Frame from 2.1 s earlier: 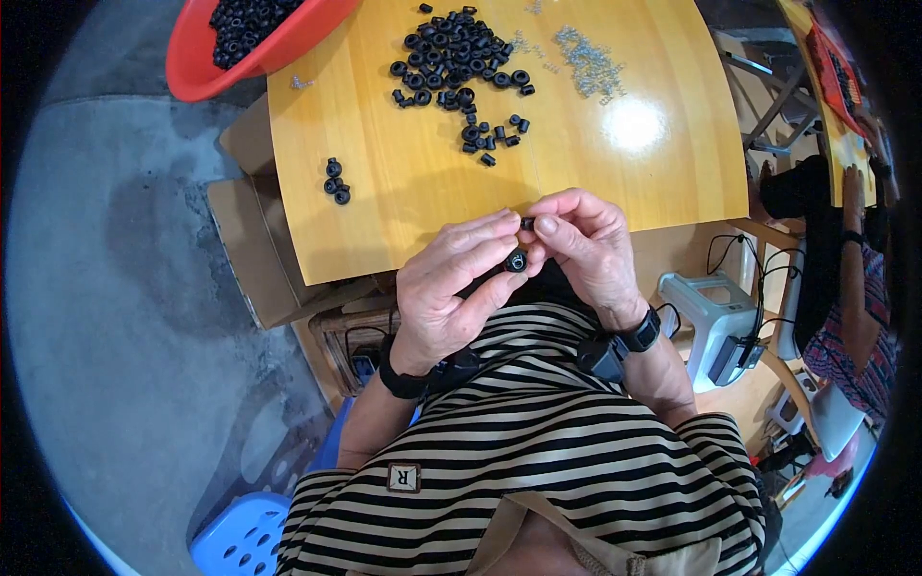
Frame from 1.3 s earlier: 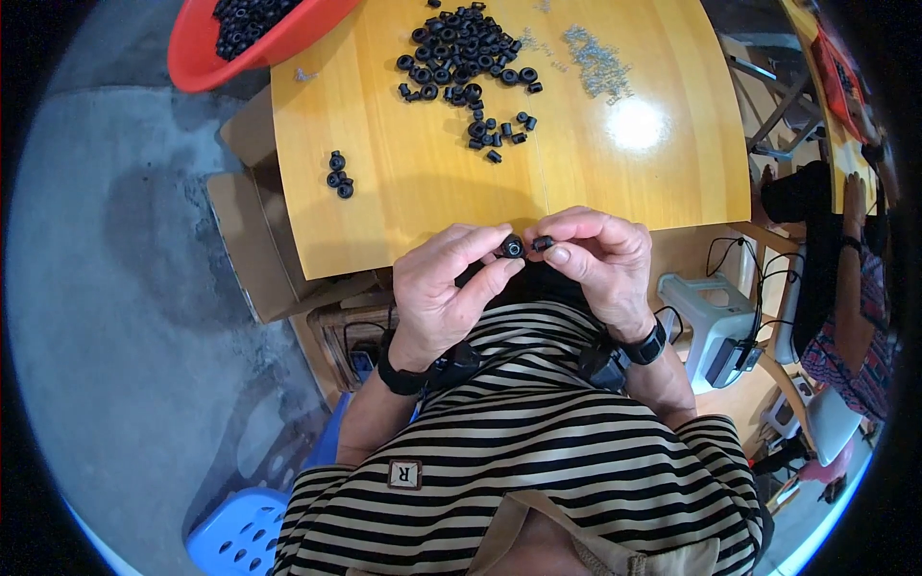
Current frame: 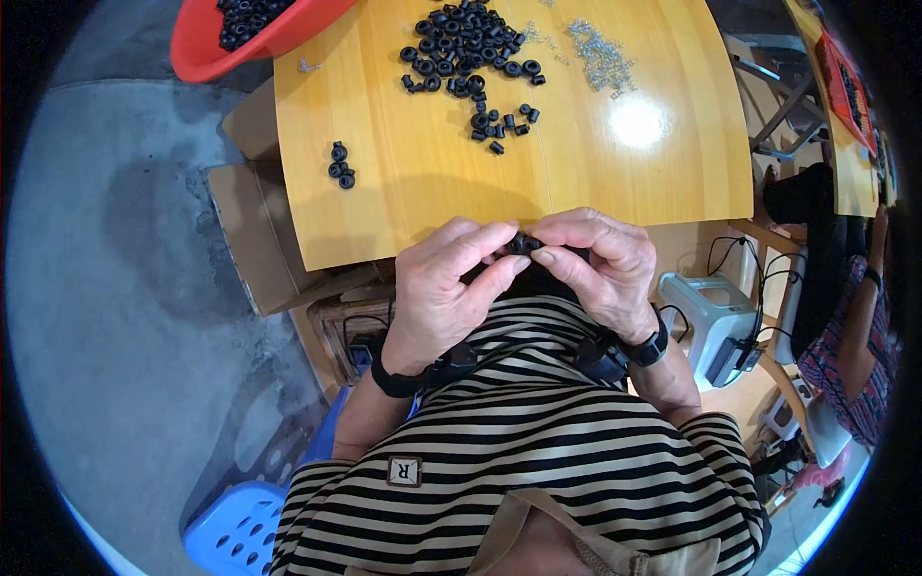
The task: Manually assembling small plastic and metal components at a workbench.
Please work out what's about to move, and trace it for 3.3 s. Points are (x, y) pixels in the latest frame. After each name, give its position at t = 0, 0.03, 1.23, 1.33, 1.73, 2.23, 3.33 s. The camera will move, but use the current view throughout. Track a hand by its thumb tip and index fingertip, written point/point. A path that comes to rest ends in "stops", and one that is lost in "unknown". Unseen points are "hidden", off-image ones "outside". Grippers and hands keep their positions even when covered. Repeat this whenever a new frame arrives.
black plastic ring housing: (517, 245) (518, 246) (522, 237) (523, 237) (535, 254) hidden hidden
left hand: (518, 259)/(514, 226) (518, 260)/(514, 227) (519, 253)/(519, 222) (521, 253)/(520, 221) (540, 273)/(539, 234) (524, 274)/(537, 240) (525, 277)/(529, 243)
right hand: (539, 256)/(538, 237) (539, 257)/(539, 237) (536, 242)/(532, 227) (541, 242)/(532, 229) (545, 263)/(528, 252) (521, 270)/(535, 269) (511, 280)/(528, 273)

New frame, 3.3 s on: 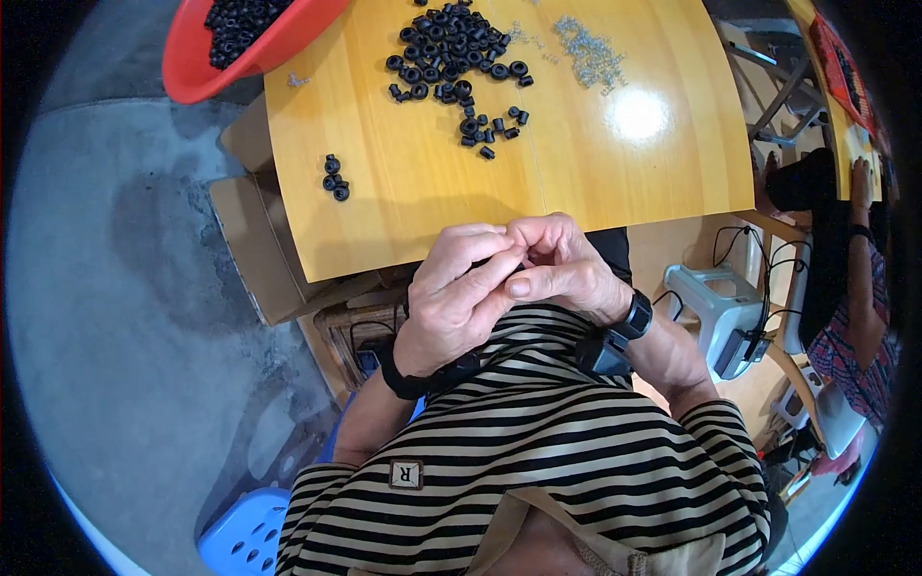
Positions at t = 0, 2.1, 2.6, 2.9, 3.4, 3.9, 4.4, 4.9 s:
black plastic ring housing: hidden (306, 189) (323, 166) stops
black plastic ring housing: (468, 126) (468, 126) (468, 126) (468, 126) (468, 126) (458, 135) (442, 160) (435, 169)
left hand: (521, 281)/(522, 248) (321, 195)/(304, 184) (347, 201)/(314, 175) unknown
right hand: (506, 286)/(523, 277) (534, 195)/(525, 201) (544, 194)/(535, 200) (544, 177)/(546, 178) (500, 184)/(482, 163) (513, 152)/(498, 134) (530, 170)/(524, 157) (529, 179)/(522, 165)

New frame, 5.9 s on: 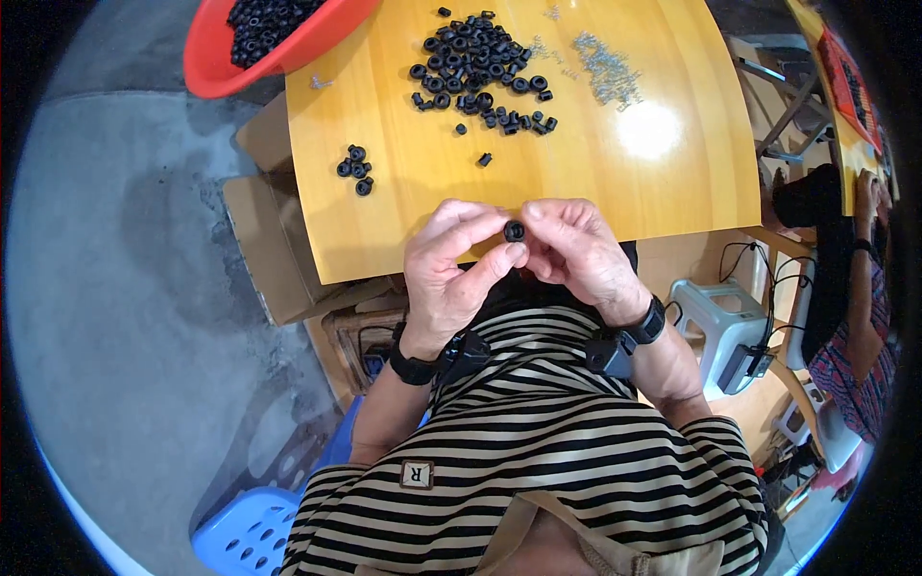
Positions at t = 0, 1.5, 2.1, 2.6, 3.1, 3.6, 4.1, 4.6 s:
black plastic ring housing: (514, 230) (519, 232) (519, 235) (512, 235) (514, 238) (514, 235) (519, 242) (523, 253)
tiny metal spring: hidden hidden hidden hidden hidden (552, 214) (531, 241) hidden
left hand: (517, 251)/(508, 218) (517, 249)/(512, 220) (518, 251)/(511, 225) (512, 253)/(506, 223) (515, 254)/(506, 226) (514, 250)/(508, 222) (516, 251)/(516, 227) (527, 265)/(523, 238)
right hand: (527, 204)/(523, 247) (619, 127)/(629, 128) (597, 141)/(579, 104) (592, 146)/(558, 96) (587, 143)/(570, 114) (565, 213)/(556, 201) (538, 248)/(540, 225) (532, 238)/(531, 225)

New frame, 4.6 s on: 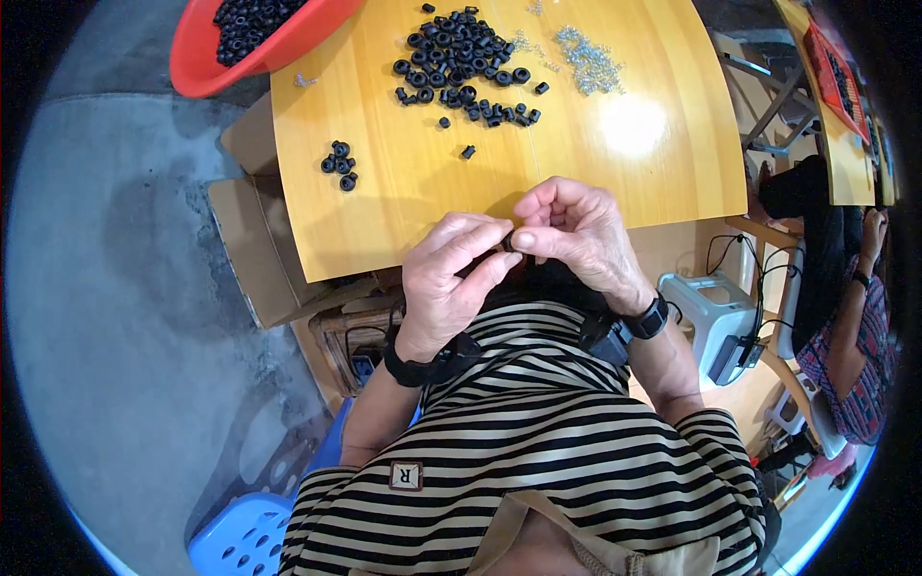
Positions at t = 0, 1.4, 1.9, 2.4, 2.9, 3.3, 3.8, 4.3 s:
black plastic ring housing: (510, 242) (478, 222) (496, 237) (522, 251) (502, 235) (508, 237) (506, 250) (516, 244)
small black plastic cylinder: (468, 151) (462, 141) (527, 184) (535, 215) (534, 223) (529, 231) (537, 243) (536, 242)
tiny metal spring: hidden (480, 221) (499, 236) (525, 250) (505, 233) (511, 237) (509, 250) (518, 242)
left hand: (515, 256)/(510, 228) (480, 237)/(471, 211) (498, 252)/(491, 221) (524, 268)/(525, 233) (504, 254)/(497, 219) (510, 255)/(503, 220) (513, 271)/(511, 230) (521, 263)/(518, 225)
right hand: (519, 229)/(518, 216) (495, 176)/(472, 148) (536, 186)/(520, 178) (541, 222)/(533, 205) (543, 233)/(536, 215) (534, 242)/(530, 223) (541, 258)/(539, 236) (538, 256)/(538, 233)

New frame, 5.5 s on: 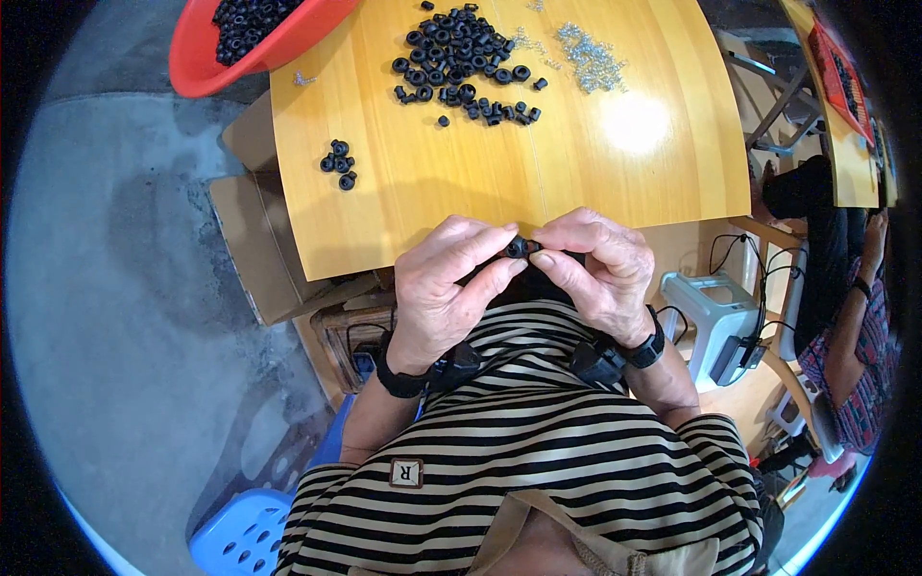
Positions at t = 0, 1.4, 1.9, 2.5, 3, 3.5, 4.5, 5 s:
black plastic ring housing: (516, 248) (519, 254) (516, 256) (537, 270) hidden hidden hidden (499, 262)
left hand: (519, 265)/(515, 227) (517, 266)/(522, 234) (516, 270)/(520, 240) (537, 285)/(539, 249) (524, 295)/(534, 267) (525, 297)/(530, 270) (521, 297)/(523, 269) (503, 278)/(503, 242)
right hand: (536, 259)/(539, 239) (539, 265)/(545, 251) (532, 270)/(538, 256) (549, 285)/(523, 260) (529, 292)/(532, 284) (517, 296)/(502, 294) (506, 296)/(492, 293) (506, 252)/(498, 278)

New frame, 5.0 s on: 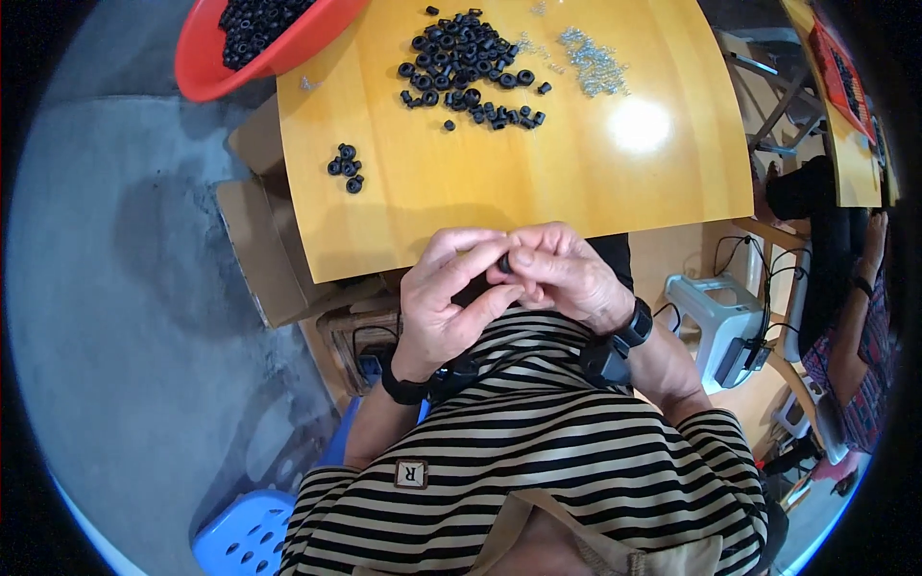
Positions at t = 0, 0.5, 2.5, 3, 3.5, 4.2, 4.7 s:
left hand: (509, 279)/(507, 244) (502, 275)/(498, 241) (496, 271)/(506, 239) (506, 273)/(511, 241) (490, 267)/(494, 235) (500, 274)/(500, 246) (481, 262)/(488, 241)
right hand: (511, 253)/(503, 279) (510, 244)/(502, 277) (520, 267)/(517, 261) (523, 264)/(530, 268) (516, 256)/(504, 233) (529, 256)/(521, 254) (516, 276)/(507, 247)

